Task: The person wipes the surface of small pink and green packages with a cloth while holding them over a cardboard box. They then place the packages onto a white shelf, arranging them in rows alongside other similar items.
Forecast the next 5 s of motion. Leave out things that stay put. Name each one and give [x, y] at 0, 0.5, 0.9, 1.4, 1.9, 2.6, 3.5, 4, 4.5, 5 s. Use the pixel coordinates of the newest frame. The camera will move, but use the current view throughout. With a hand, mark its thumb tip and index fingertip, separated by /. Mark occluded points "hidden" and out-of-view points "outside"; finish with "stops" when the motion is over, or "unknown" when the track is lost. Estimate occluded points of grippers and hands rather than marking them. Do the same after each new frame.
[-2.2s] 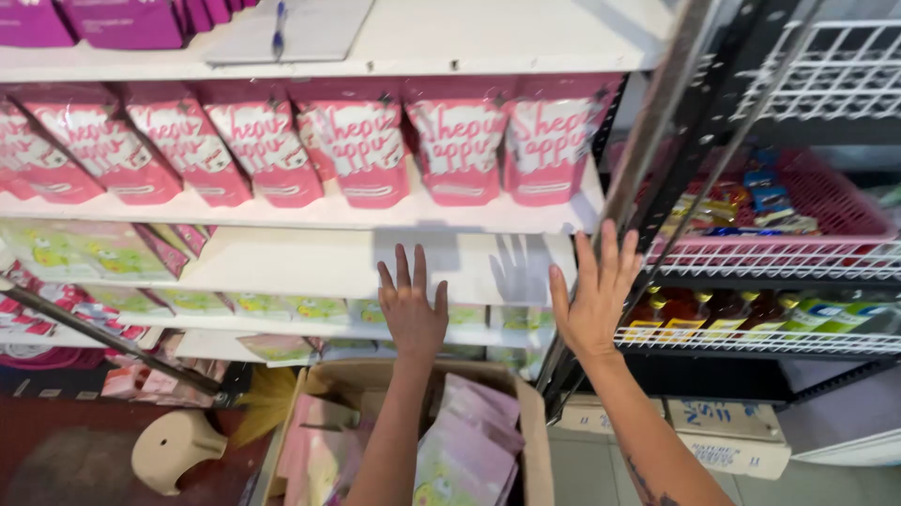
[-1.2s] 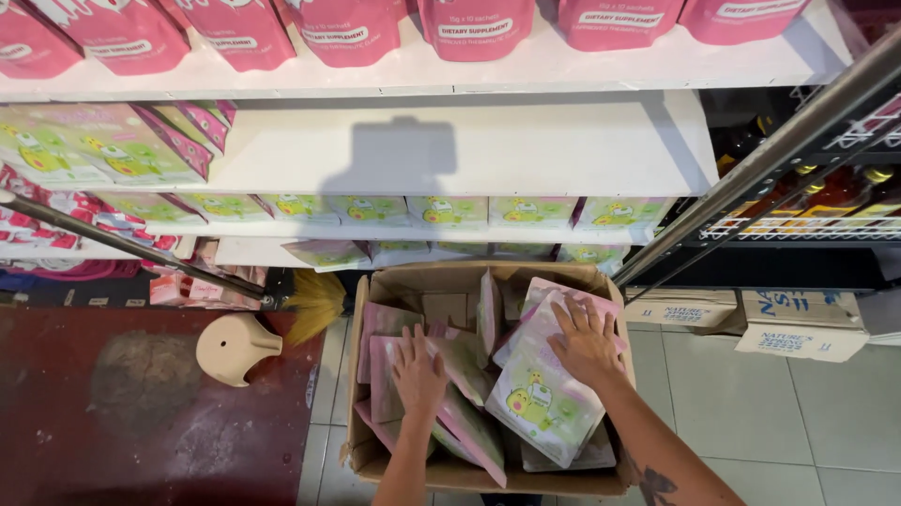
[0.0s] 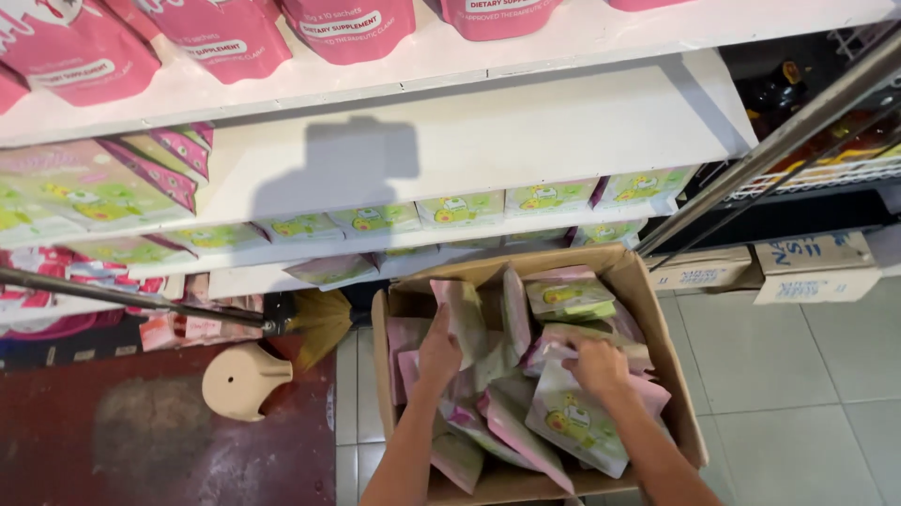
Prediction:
bunch of pink and green pouches: [584, 408] [544, 379] [555, 314] [561, 317] [561, 317] hidden hidden hidden hidden hidden
pink and green pouch: [515, 309] [515, 309] [515, 309] [515, 309] [491, 309] [485, 309] [510, 312] stops
left hand: [450, 337]/[444, 302] [462, 370]/[446, 327] [440, 370]/[435, 341] [427, 366]/[424, 349] [422, 381]/[417, 371] [442, 295]/[436, 280] [430, 370]/[444, 357] [485, 385]/[499, 364] [483, 386]/[499, 369] [469, 388]/[484, 357]
right hand: [564, 366]/[564, 342] [546, 339]/[540, 330] [591, 276]/[594, 263] [461, 346]/[431, 321] [516, 359]/[504, 329] [498, 357]/[514, 316] [462, 401]/[461, 399] [539, 448]/[538, 448] [525, 439]/[524, 438] [558, 450]/[557, 450]

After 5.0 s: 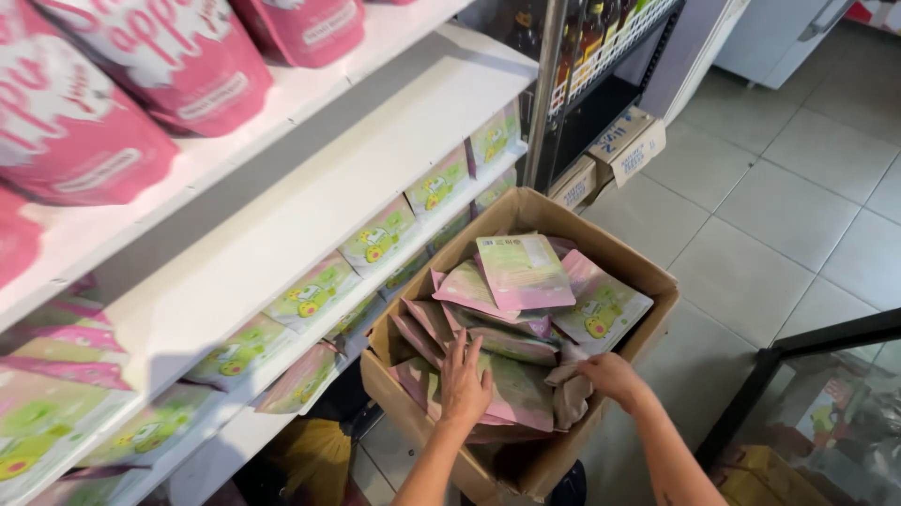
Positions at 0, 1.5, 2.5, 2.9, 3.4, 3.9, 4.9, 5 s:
beige cloth: [569, 389] [528, 285] [489, 306] [488, 256] [480, 234] [381, 338] [419, 375] [381, 394]
small stack of pink and green pouches: hidden hidden [476, 335] [442, 313] [422, 348] [468, 323] [414, 332] [438, 325]
left hand: [486, 373]/[478, 338] [460, 335]/[465, 343] [456, 299]/[466, 308] [347, 341]/[371, 331] [346, 384]/[398, 345] [414, 371]/[443, 351] [371, 369]/[397, 340] [385, 381]/[390, 338]
right hand: [584, 370]/[584, 373] [540, 270]/[530, 262] [490, 350]/[486, 308] [477, 273]/[466, 258] [474, 258]/[475, 244] [371, 376]/[356, 329] [434, 390]/[429, 344] [393, 426]/[366, 375]

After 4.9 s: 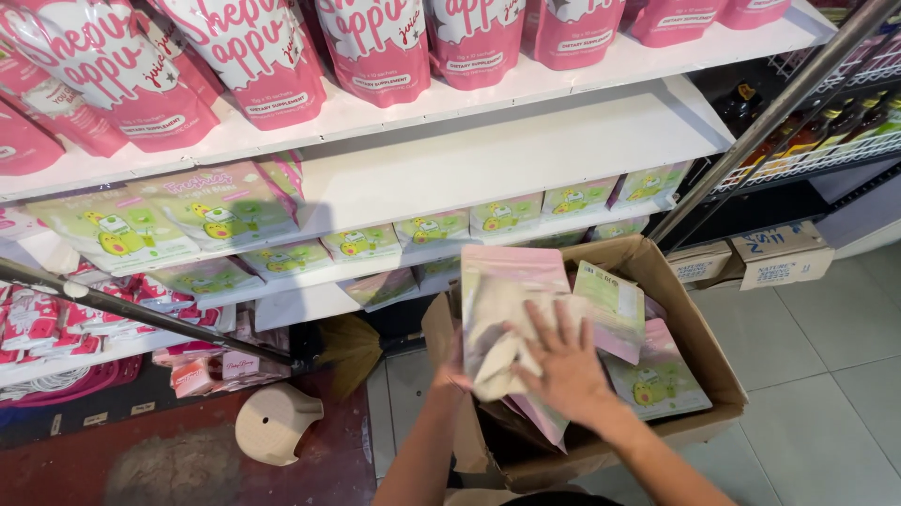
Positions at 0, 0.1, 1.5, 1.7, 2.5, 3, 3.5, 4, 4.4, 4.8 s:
beige cloth: [510, 344] [481, 340] [465, 345] [507, 301] [485, 328] [472, 320] [413, 350] [368, 376] [330, 376] [300, 384]
small stack of pink and green pouches: [515, 309] [542, 315] [506, 312] [488, 316] [447, 323] [455, 330] [427, 326] [403, 333] [336, 350] [315, 360]
left hand: [468, 317]/[497, 307] [478, 333]/[496, 302] [448, 331]/[464, 315] [446, 332]/[471, 320] [417, 344]/[440, 329] [419, 354]/[447, 337] [381, 356]/[399, 331] [346, 358]/[374, 342] [301, 377]/[326, 361] [280, 394]/[301, 371]
right hand: [517, 363]/[529, 326] [480, 369]/[475, 319] [451, 348]/[453, 292] [494, 306]/[496, 271] [492, 337]/[496, 296] [465, 324]/[466, 288] [410, 370]/[389, 326] [376, 412]/[346, 359] [349, 404]/[329, 351] [299, 392]/[272, 348]

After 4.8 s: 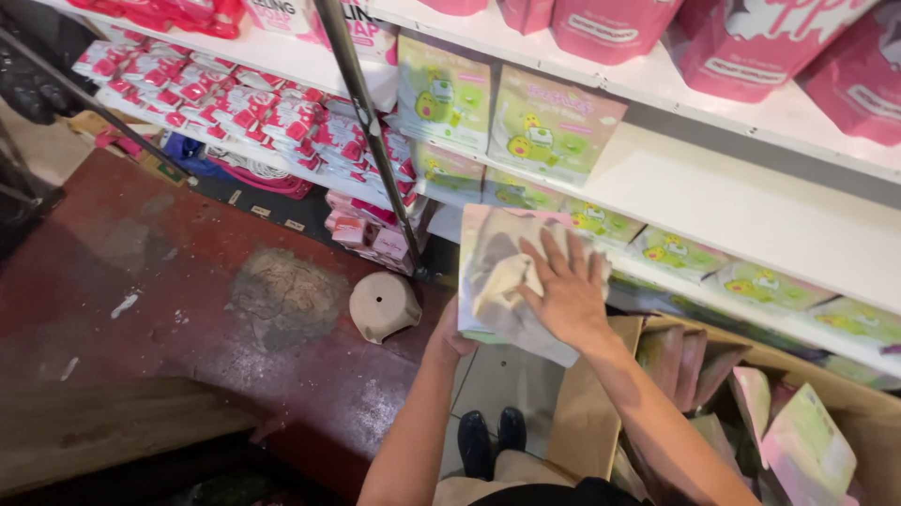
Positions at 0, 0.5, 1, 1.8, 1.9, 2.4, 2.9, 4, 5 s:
beige cloth: [524, 288] [484, 279] [461, 286] [448, 247] [468, 233] [543, 284] [499, 236] [517, 258] [677, 239]
small stack of pink and green pouches: [515, 274] [501, 274] [496, 262] [486, 243] [480, 244] [482, 222] [443, 210] [498, 243] [688, 234]
left hand: [474, 283]/[497, 276] [459, 284]/[481, 280] [441, 273]/[465, 266] [432, 247]/[460, 248] [434, 246]/[462, 248] [427, 218]/[455, 220] [421, 238]/[408, 217] [469, 234]/[500, 224] [647, 232]/[670, 233]
right hand: [517, 294]/[521, 244] [488, 295]/[469, 248] [467, 318]/[444, 264] [438, 262]/[431, 211] [470, 237]/[471, 197] [525, 259]/[507, 252] [488, 228]/[492, 228] [514, 253]/[526, 213] [662, 243]/[683, 189]

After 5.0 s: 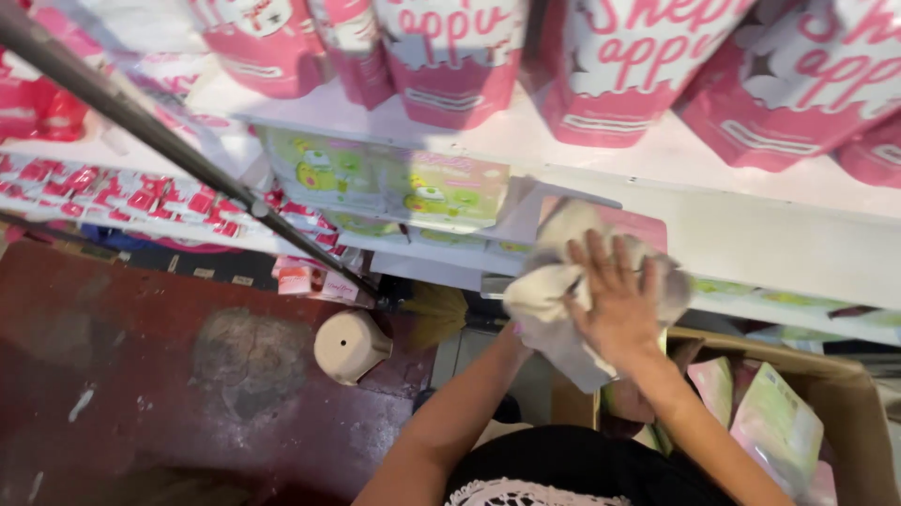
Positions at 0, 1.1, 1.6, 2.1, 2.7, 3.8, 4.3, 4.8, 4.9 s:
beige cloth: [577, 295] [538, 282] [622, 364] [731, 440] [723, 431] [731, 486] outside [805, 446] [832, 465]
small stack of pink and green pouches: [598, 267] [608, 302] [645, 330] [705, 408] [708, 442] [724, 426] [714, 396] [752, 441] [757, 445]
left hand: [559, 271]/[581, 268] [575, 269]/[610, 264] [571, 311]/[605, 318] [690, 379]/[734, 396] [676, 403]/[714, 427] [711, 402]/[695, 376] [668, 366]/[681, 379] [709, 408]/[711, 405] [736, 420]/[728, 416]
right hand: [565, 300]/[574, 243] [523, 315]/[543, 258] [604, 402]/[629, 334] [733, 439]/[754, 414] [730, 414]/[736, 398] [726, 484]/[736, 476] outside [749, 447]/[797, 425] [789, 472]/[808, 459]

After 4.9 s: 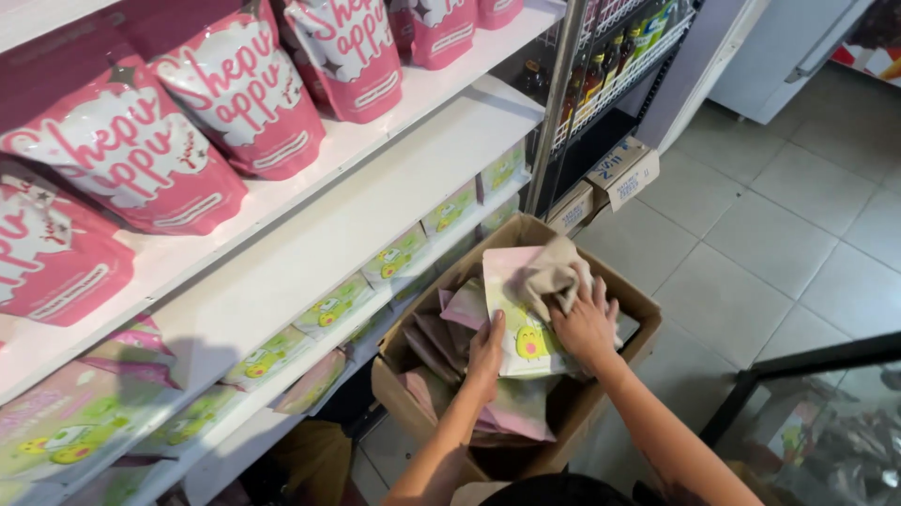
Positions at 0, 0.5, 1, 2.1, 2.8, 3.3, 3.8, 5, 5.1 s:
beige cloth: [558, 281] [611, 322] [640, 344] [610, 322] [694, 344] [712, 311] [732, 319] [721, 304] [735, 304]
small stack of pink and green pouches: [527, 312] [568, 322] [582, 329] [549, 276] [585, 289] [621, 315] [659, 298] [643, 290] [652, 289]
pink and green pouch: [600, 324] [600, 324] [600, 324] [600, 324] [600, 324] [595, 328] [589, 332] [569, 398] [569, 398]
left hand: [499, 313]/[505, 312] [545, 321]/[543, 325] [578, 328]/[546, 329] [543, 314]/[516, 298] [548, 314]/[538, 283] [569, 338]/[563, 309] [594, 347]/[607, 328] [580, 330]/[577, 319] [574, 339]/[577, 326]
right hand: [549, 308]/[551, 290] [600, 322]/[601, 317] [629, 335]/[628, 333] [612, 301]/[596, 304] [694, 329]/[684, 323] [683, 308]/[690, 294] [705, 315]/[712, 302] [698, 304]/[699, 296] [704, 302]/[706, 294]

